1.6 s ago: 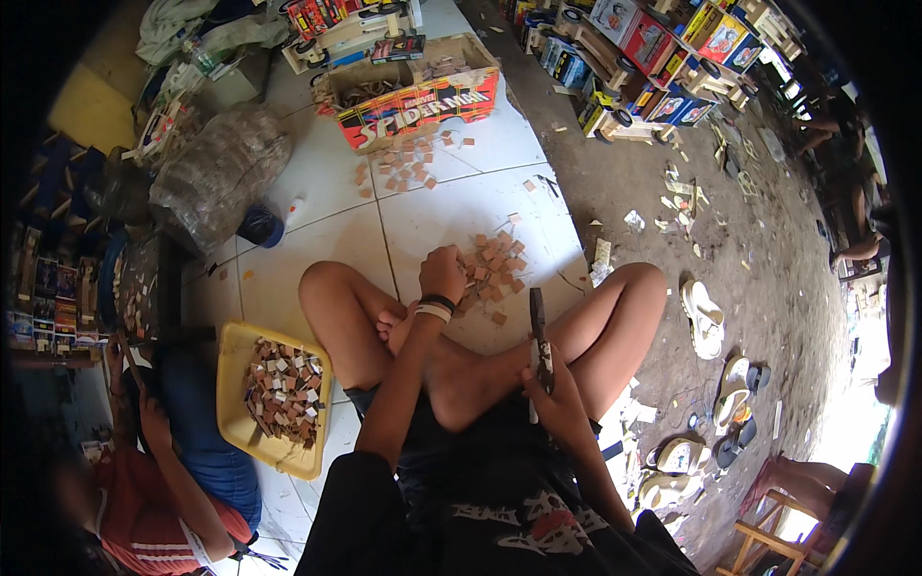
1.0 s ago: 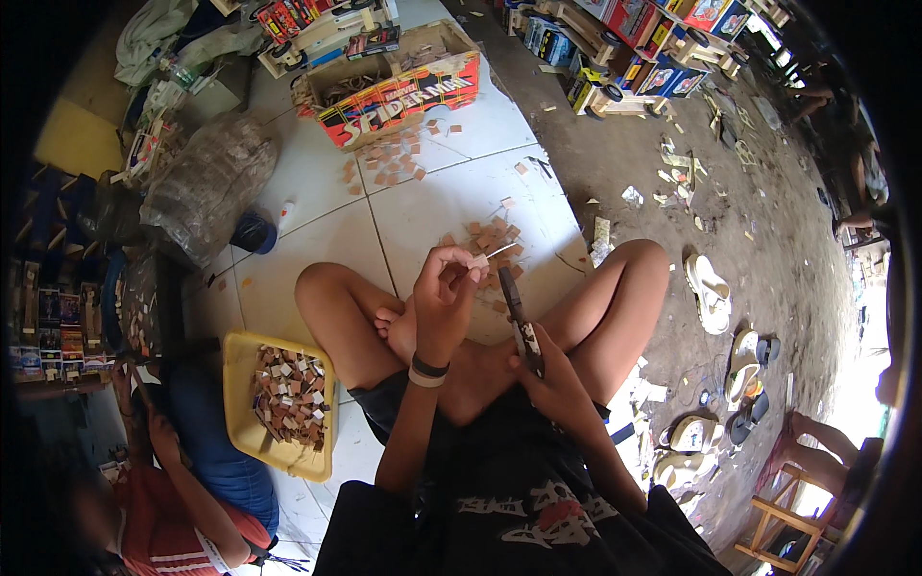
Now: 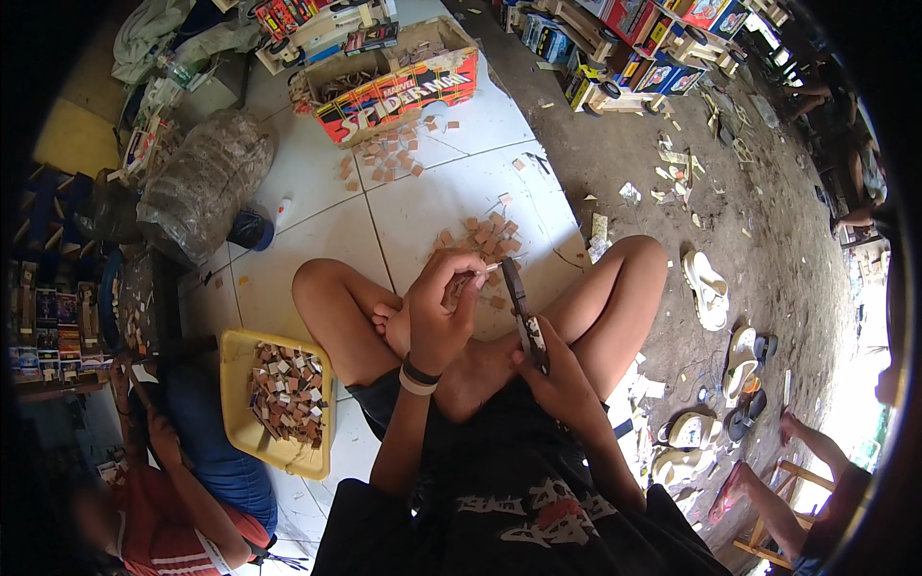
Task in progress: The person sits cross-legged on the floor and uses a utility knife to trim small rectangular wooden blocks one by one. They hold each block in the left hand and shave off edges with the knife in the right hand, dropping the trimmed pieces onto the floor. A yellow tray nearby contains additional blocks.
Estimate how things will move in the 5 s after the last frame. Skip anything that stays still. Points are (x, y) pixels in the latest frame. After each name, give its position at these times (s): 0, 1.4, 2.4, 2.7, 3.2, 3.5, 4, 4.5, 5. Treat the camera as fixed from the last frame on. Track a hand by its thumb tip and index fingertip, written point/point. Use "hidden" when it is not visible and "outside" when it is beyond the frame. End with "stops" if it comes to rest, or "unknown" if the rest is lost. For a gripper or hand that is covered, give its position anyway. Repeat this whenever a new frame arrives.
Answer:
metal pliers with worn handles: (529, 323) (511, 333) (501, 322) (521, 313) (511, 318) (510, 325) (516, 328) (516, 327) (513, 343)
small wooden block with wire: (488, 268) (467, 270) (465, 274) (436, 259) (445, 260) (449, 262) (454, 262) (452, 264) (458, 273)
left hand: (480, 276)/(480, 268) (469, 275)/(468, 261) (467, 277)/(463, 259) (437, 266)/(437, 256) (450, 265)/(450, 258) (452, 267)/(455, 260) (458, 269)/(460, 261) (456, 268)/(458, 260) (452, 276)/(467, 258)
right hand: (515, 355)/(520, 313) (492, 366)/(490, 333) (508, 354)/(513, 303) (514, 345)/(521, 295) (510, 353)/(512, 298) (505, 359)/(509, 307) (508, 365)/(513, 310) (507, 361)/(515, 307) (503, 381)/(497, 331)

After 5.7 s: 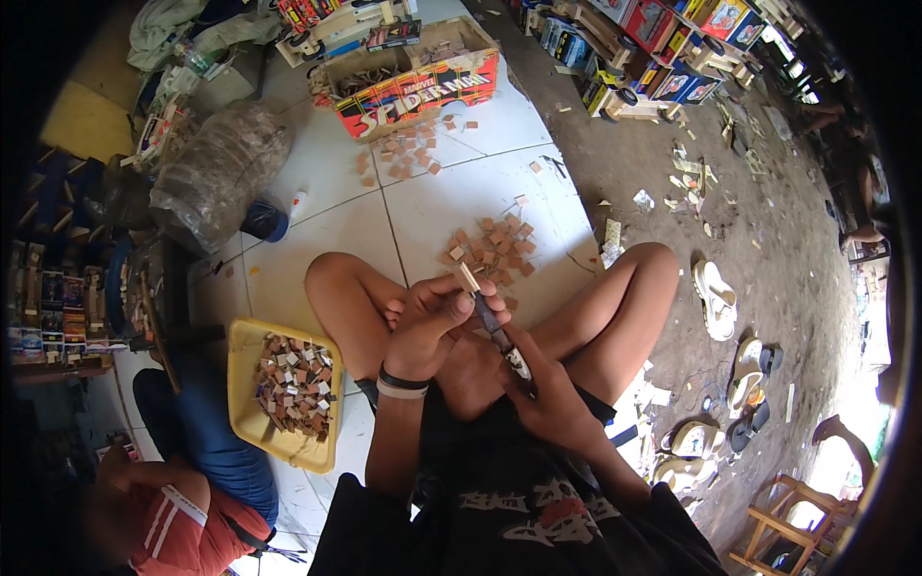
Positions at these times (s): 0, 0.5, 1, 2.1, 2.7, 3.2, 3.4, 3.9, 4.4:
metal pliers with worn handles: (504, 346) (512, 341) (510, 341) (507, 341) (498, 349) (545, 343) (550, 341) (539, 339) (538, 333)
left hand: (467, 298)/(485, 289) (467, 279)/(478, 275) (475, 295)/(478, 290) (465, 297)/(470, 290) (461, 305)/(465, 299) (455, 246)/(445, 244) (450, 235)/(440, 223) (455, 253)/(453, 249) (488, 273)/(499, 257)
right hand: (499, 376)/(500, 322) (509, 375)/(489, 358) (508, 372)/(483, 364) (503, 375)/(475, 359) (478, 377)/(477, 375) (528, 365)/(534, 345) (532, 363)/(536, 339) (523, 366)/(522, 343) (529, 363)/(535, 335)

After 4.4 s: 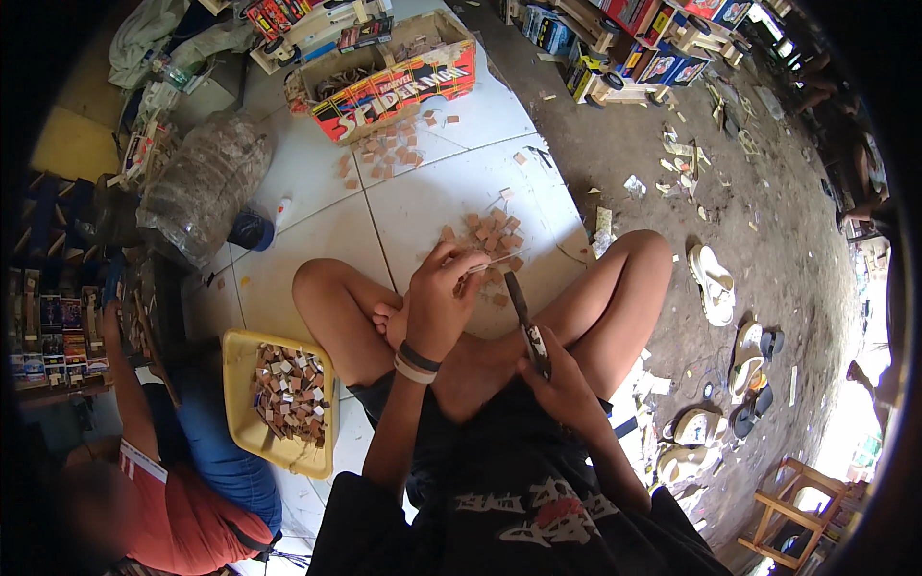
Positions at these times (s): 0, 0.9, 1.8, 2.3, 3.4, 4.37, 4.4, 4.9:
metal pliers with worn handles: (529, 330) (528, 327) (518, 310) (513, 330) (526, 310) (516, 328) stops
small wooden block with wire: (478, 266) (487, 279) (461, 270) (461, 268) (435, 261) (448, 275) stops
left hand: (473, 271)/(483, 255) (485, 283)/(494, 266) (465, 274)/(462, 263) (460, 273)/(466, 266) (439, 265)/(443, 262) (450, 274)/(458, 276) stops
right hand: (520, 362)/(526, 331) (523, 360)/(529, 321) (515, 347)/(524, 296) (521, 367)/(518, 311) (530, 347)/(533, 283) (511, 364)/(511, 311) stops

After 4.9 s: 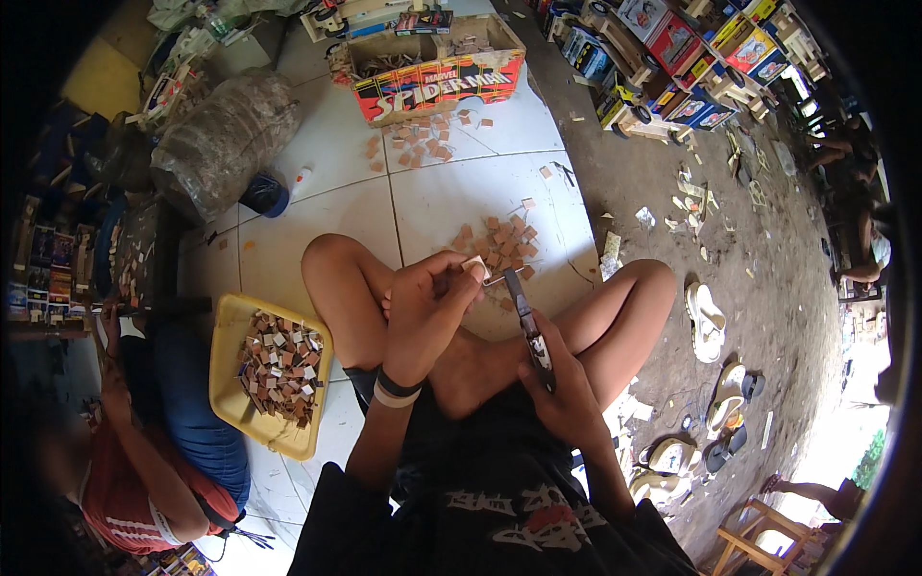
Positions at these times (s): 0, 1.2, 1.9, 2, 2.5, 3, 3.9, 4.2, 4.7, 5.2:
metal pliers with worn handles: (532, 330) (527, 342) (507, 347) (509, 347) (511, 349) (515, 348) (515, 341) (503, 338) (508, 350) (532, 360)
small wooden block with wire: (475, 268) (479, 271) (481, 284) (481, 282) (477, 262) (477, 285) (475, 291) (465, 288) (466, 307) (491, 321)
left hand: (481, 268)/(484, 274) (471, 275)/(487, 254) (480, 301)/(502, 270) (483, 304)/(505, 270) (469, 267)/(483, 264) (472, 293)/(487, 286) (473, 297)/(479, 287) (463, 295)/(470, 287) (463, 313)/(469, 305) (487, 331)/(496, 322)
right hand: (522, 367)/(532, 310) (512, 379)/(509, 338) (508, 380)/(508, 327) (508, 384)/(509, 325) (501, 383)/(494, 343) (505, 382)/(490, 346) (507, 382)/(497, 341) (499, 377)/(482, 358) (499, 371)/(484, 367) (494, 382)/(494, 385)

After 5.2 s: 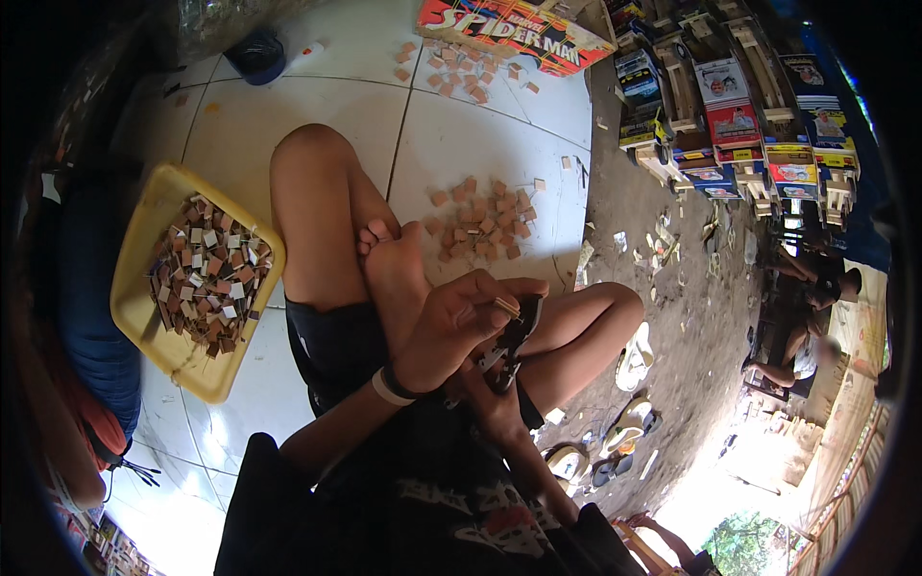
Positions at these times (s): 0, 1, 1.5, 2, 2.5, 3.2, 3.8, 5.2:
metal pliers with worn handles: (506, 350) (499, 368) (528, 346) (516, 341) (514, 339) (511, 340) (509, 341) (535, 327)
small wooden block with wire: hidden hidden (477, 220) (520, 270) (518, 276) (513, 272) (498, 273) (479, 227)
left hand: (503, 318)/(509, 309) (433, 189)/(436, 171) (469, 224)/(482, 208) (507, 271)/(528, 262) (509, 278)/(528, 268) (500, 278)/(523, 261) (490, 277)/(509, 261) (479, 231)/(481, 214)
right hand: (459, 362)/(454, 363) (469, 400)/(482, 371) (504, 380)/(524, 345) (494, 387)/(507, 343) (492, 385)/(499, 348) (488, 388)/(502, 347) (487, 389)/(499, 345) (509, 372)/(543, 313)

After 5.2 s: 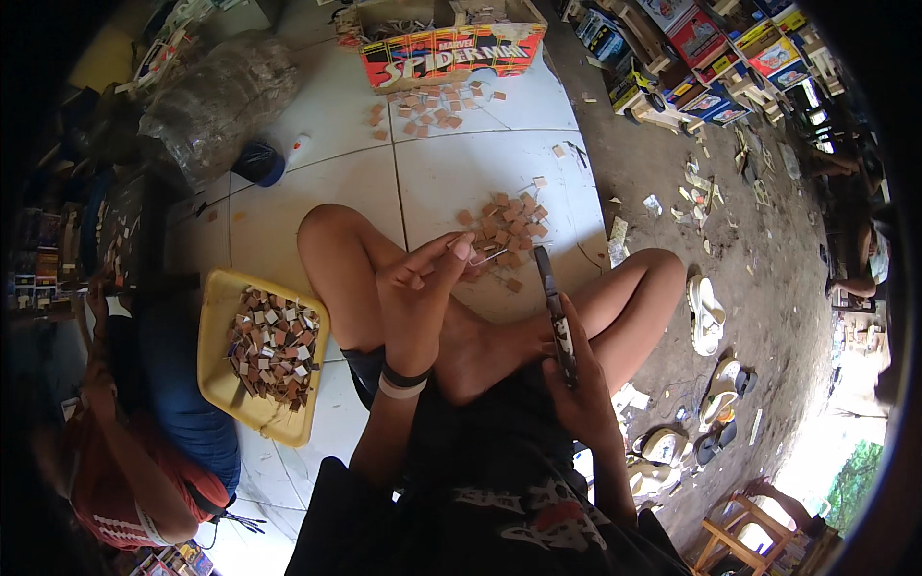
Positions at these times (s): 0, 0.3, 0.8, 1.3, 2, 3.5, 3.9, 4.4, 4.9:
metal pliers with worn handles: (558, 317) (547, 327) (532, 328) (522, 327) (509, 327) (534, 331) (527, 334) (514, 374) (505, 353)
small wooden block with wire: (464, 245) (473, 242) (495, 252) (487, 259) (469, 263) (478, 259) (465, 258) (465, 292) (461, 280)
left hand: (461, 249)/(465, 233) (470, 245)/(474, 231) (495, 260)/(489, 237) (487, 268)/(485, 245) (467, 265)/(467, 242) (472, 252)/(474, 249) (459, 253)/(464, 245) (474, 311)/(502, 292) (470, 305)/(476, 289)
right hand: (546, 367)/(561, 302) (538, 377)/(548, 311) (528, 378)/(542, 309) (523, 384)/(544, 305) (531, 385)/(536, 307) (530, 383)/(541, 311) (526, 383)/(540, 309) (529, 432)/(505, 413) (517, 395)/(517, 319)

